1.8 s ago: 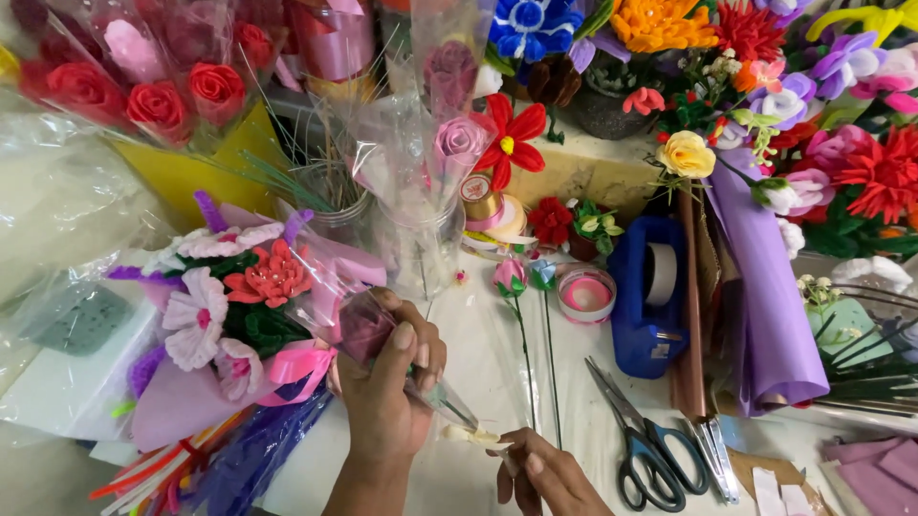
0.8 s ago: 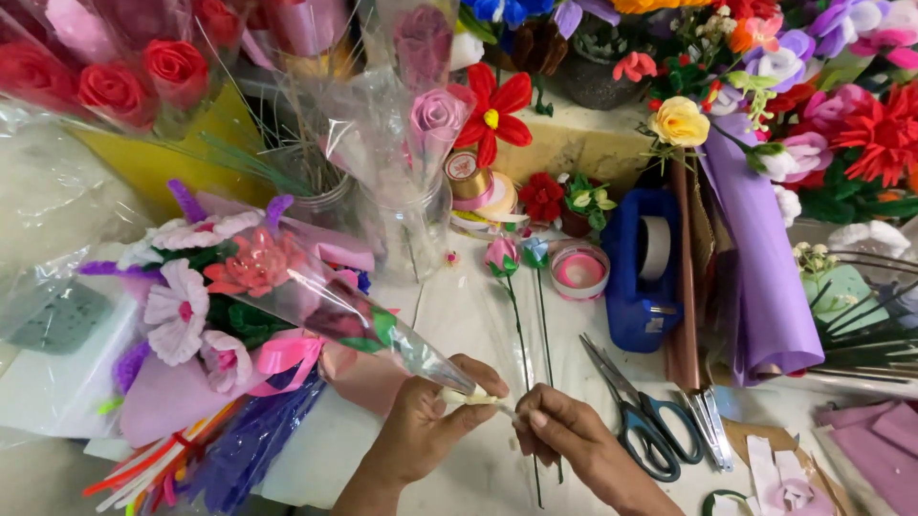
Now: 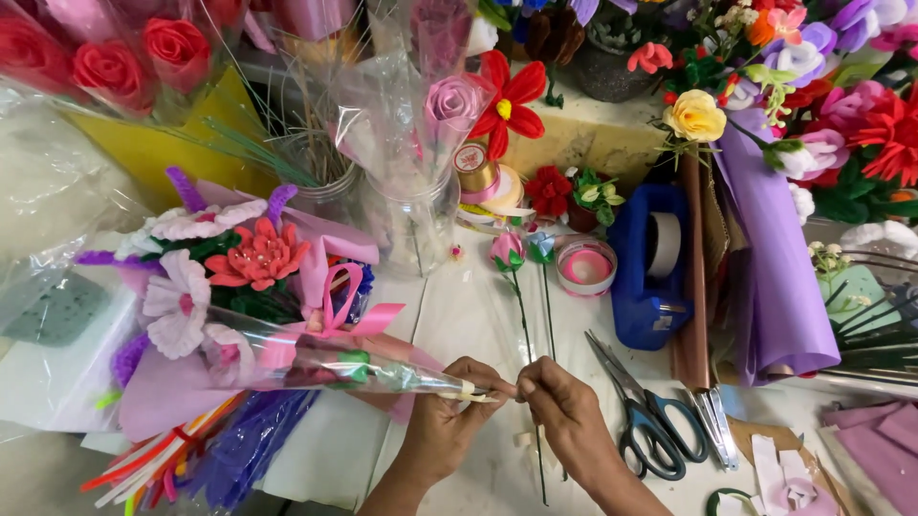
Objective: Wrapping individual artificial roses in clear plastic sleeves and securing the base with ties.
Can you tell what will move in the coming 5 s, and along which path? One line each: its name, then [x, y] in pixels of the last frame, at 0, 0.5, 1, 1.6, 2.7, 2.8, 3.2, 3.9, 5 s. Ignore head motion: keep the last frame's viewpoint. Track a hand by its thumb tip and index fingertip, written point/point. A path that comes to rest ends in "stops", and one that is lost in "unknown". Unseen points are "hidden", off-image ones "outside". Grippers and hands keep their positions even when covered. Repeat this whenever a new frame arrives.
dark pink rose in clear sleeve with cream bow: [344, 367] [349, 325] [355, 334] [378, 287] [385, 284] [399, 285] [443, 288] [451, 287] [459, 275]
left hand: [505, 393]/[514, 389] [507, 380]/[504, 386] [504, 383]/[498, 379] [509, 382]/[512, 381] [528, 377]/[522, 379] [542, 372]/[537, 375] [572, 367]/[568, 371] [559, 369]/[555, 372] [561, 369]/[554, 374]
right hand: [524, 382]/[524, 400] [535, 392]/[528, 398] [533, 391]/[525, 390] [531, 391]/[529, 401] [548, 368]/[536, 381] [589, 341]/[568, 352] [688, 315]/[675, 299] [673, 291]/[665, 294] [670, 319]/[669, 333]

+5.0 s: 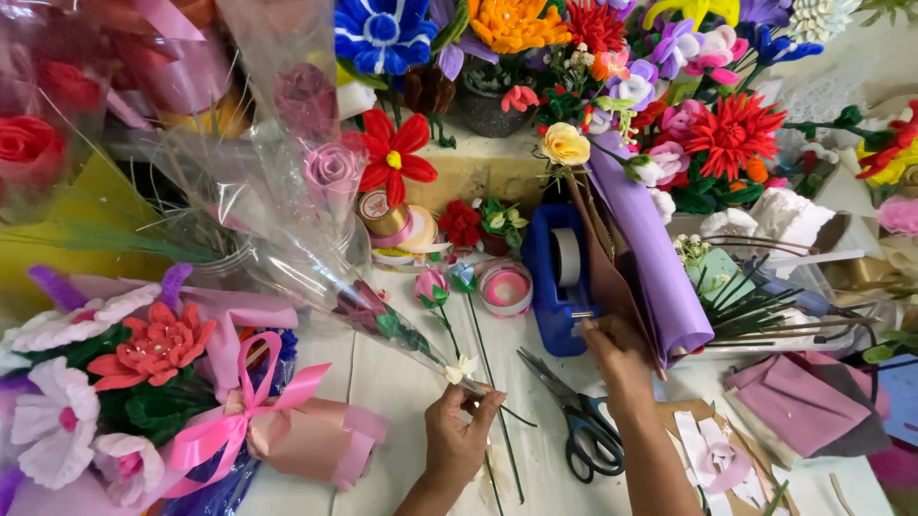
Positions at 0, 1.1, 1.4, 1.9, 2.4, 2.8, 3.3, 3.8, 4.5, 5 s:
dark pink rose in clear sleeve with cream bow: [384, 322] [384, 315] [374, 311] [321, 474] [356, 511] [393, 515] [393, 515] [359, 512] [307, 506] [297, 480]
left hand: [498, 394]/[493, 401] [498, 395]/[492, 398] [490, 392]/[490, 399] [496, 403]/[497, 400] [503, 417]/[505, 407] [504, 420]/[510, 404] [506, 415]/[511, 406] [495, 412]/[479, 408] [479, 412]/[461, 408] [490, 425]/[468, 409]
right hand: [586, 325]/[588, 338] [584, 327]/[589, 338] [578, 347]/[586, 364] [539, 411]/[535, 436] [517, 411]/[514, 433] [513, 407]/[523, 424] [514, 405]/[526, 424] [511, 409]/[518, 425] [547, 410]/[546, 421] [505, 423]/[517, 424]

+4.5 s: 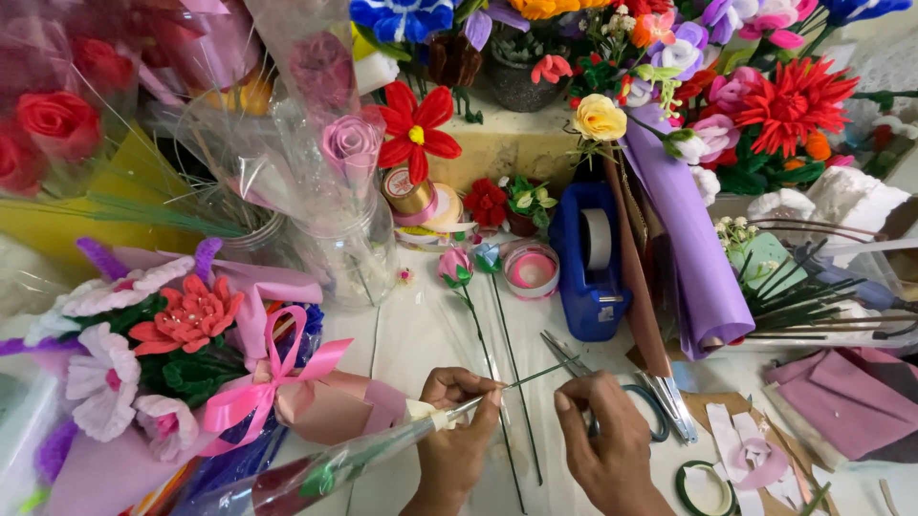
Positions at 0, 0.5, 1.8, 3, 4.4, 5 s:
dark pink rose in clear sleeve with cream bow: [324, 473] [314, 449] [328, 372] [370, 337] [383, 319] [373, 315]
left hand: [495, 393]/[477, 388] [505, 407]/[483, 389] [516, 397]/[515, 394] [519, 372]/[502, 380] [531, 380]/[533, 375] [527, 380]/[513, 382]
right hand: [564, 395]/[563, 406] [520, 405]/[532, 407] [521, 395]/[530, 406] [530, 374]/[529, 375] [525, 383]/[542, 400] [521, 386]/[530, 400]

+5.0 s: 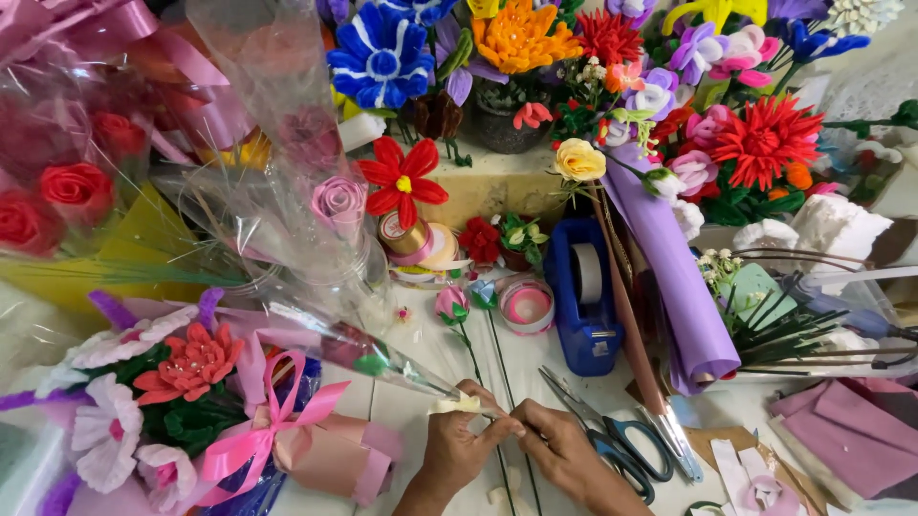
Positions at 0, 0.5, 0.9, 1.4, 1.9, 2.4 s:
dark pink rose in clear sleeve with cream bow: [367, 357] [388, 337] [405, 331] [395, 333] [388, 322] [388, 316]
left hand: [520, 419]/[507, 421] [521, 419]/[522, 420] [511, 420]/[532, 409] [513, 414]/[516, 421] [506, 413]/[513, 419] [494, 405]/[511, 405]
right hand: [516, 425]/[525, 439] [514, 425]/[514, 439] [522, 424]/[494, 410] [516, 426]/[525, 445] [510, 425]/[518, 452] [502, 432]/[481, 409]

